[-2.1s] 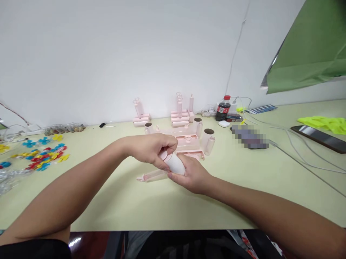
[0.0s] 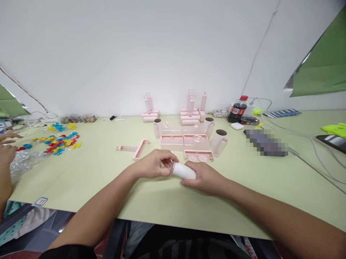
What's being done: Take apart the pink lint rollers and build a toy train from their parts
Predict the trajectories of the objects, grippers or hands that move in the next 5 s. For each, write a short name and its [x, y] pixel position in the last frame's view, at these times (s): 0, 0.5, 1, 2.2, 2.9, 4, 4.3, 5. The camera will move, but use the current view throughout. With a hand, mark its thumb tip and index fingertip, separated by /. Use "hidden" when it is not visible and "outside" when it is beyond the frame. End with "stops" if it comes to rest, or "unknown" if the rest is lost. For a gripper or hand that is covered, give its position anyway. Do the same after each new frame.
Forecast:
white lint paper roll: [184, 171] [194, 159] [186, 166] [152, 139] [159, 138] stops
pink round end cap: [172, 167] [171, 152] hidden [180, 187] [179, 187] [178, 189] [178, 186] [184, 167]
pink round end cap: hidden hidden hidden [189, 192] [189, 192] [190, 194] [190, 191] [192, 172]
left hand: [168, 171]/[178, 165] [175, 158]/[173, 150] [184, 165]/[182, 147] [155, 137]/[148, 127] [164, 140]/[164, 131] [185, 150]/[181, 143] [180, 151]/[182, 142] [188, 146]/[186, 140]
right hand: [183, 182]/[185, 175] [188, 166]/[183, 162] [182, 177]/[180, 173] [182, 188]/[179, 186] [181, 188]/[179, 186] [179, 190]/[177, 188] [179, 188]/[178, 186] [183, 166]/[183, 165]

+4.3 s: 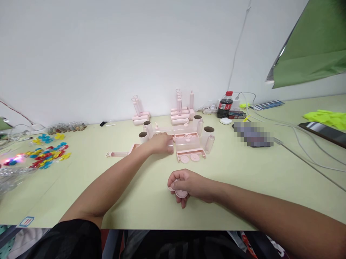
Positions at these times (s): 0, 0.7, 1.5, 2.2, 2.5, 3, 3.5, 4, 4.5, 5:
pink round end cap: [171, 189] [176, 168] [176, 164] [173, 172] [172, 173] hidden hidden hidden hidden hidden
pink round end cap: [181, 193] [183, 173] [184, 170] [176, 181] [176, 182] [172, 178] [175, 171] [171, 161] stops
left hand: [173, 152]/[174, 143] [179, 146]/[178, 140] [179, 144]/[179, 138] [173, 174]/[171, 173] [176, 176]/[171, 167] [161, 165]/[164, 164] [173, 177]/[173, 179] [169, 162]/[168, 165] [160, 151]/[161, 142] [160, 151]/[161, 144]
right hand: [172, 190]/[171, 188] [175, 168]/[175, 166] [176, 164]/[175, 163] [173, 165]/[168, 170] [173, 166]/[170, 172] [173, 166]/[170, 167] [179, 163]/[174, 161] [174, 170]/[174, 163] [175, 180]/[175, 181] [175, 187]/[171, 186]

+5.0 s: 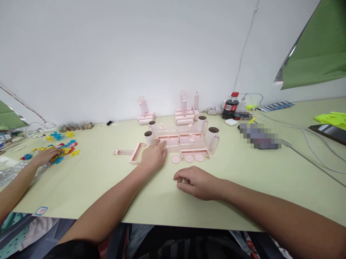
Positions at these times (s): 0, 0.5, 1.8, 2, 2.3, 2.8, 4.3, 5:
pink roller frame: [137, 153] [137, 154] [170, 189] [168, 190] [166, 187] [170, 181] [164, 157] [165, 157]
translucent pink roller handle: [125, 153] [130, 150] [170, 180] [170, 181] [161, 171] [147, 155] [151, 158] [151, 158]
left hand: [164, 150]/[165, 143] [129, 154]/[133, 149] [175, 192]/[168, 184] [173, 192]/[164, 184] [176, 195]/[160, 182] [159, 159]/[155, 162] [158, 160]/[158, 160] [157, 163]/[157, 162]
right hand: [179, 186]/[175, 184] [179, 184]/[174, 183] [172, 191]/[180, 191] [171, 190]/[179, 191] [170, 187]/[179, 186] [173, 182]/[185, 184] [152, 199]/[155, 172] [152, 203]/[151, 178]

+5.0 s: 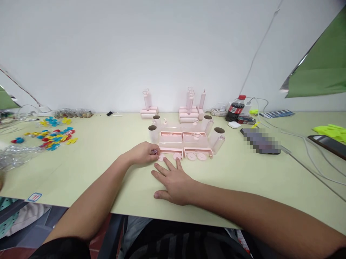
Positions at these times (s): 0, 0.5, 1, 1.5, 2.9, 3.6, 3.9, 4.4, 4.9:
translucent pink roller handle: [154, 153] [154, 152] [155, 152] [155, 153] [155, 151] [164, 153] [144, 132] [147, 140] [152, 144]
pink handle plug with loop: hidden hidden hidden hidden hidden [169, 165] [167, 171] [174, 137] [165, 134]
left hand: [159, 158]/[158, 158] [157, 159]/[158, 158] [159, 158]/[159, 160] [160, 159]/[160, 161] [162, 156]/[159, 157] [165, 142]/[170, 155] [148, 127]/[154, 137] [155, 141]/[148, 145] [156, 151]/[152, 151]

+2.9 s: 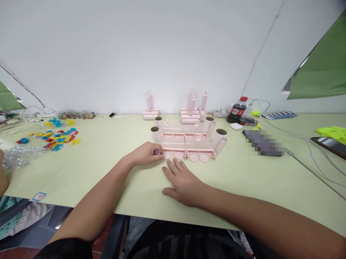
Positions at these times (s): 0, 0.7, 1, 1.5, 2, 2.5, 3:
translucent pink roller handle: [157, 152] [166, 153] [147, 133] [149, 141] [154, 145] stops
pink handle plug with loop: hidden [172, 166] [169, 172] [176, 138] [167, 135] [167, 139] [167, 139]
left hand: [164, 157]/[161, 158] [168, 143]/[172, 156] [151, 128]/[156, 138] [157, 142]/[150, 146] [158, 152]/[154, 152] [153, 156]/[147, 153] [148, 153]/[142, 151]
right hand: [163, 192]/[163, 169] [166, 173]/[170, 178] [166, 178]/[164, 176] [174, 141]/[180, 145] [170, 138]/[171, 138] [185, 170]/[184, 171] [185, 178]/[187, 179]

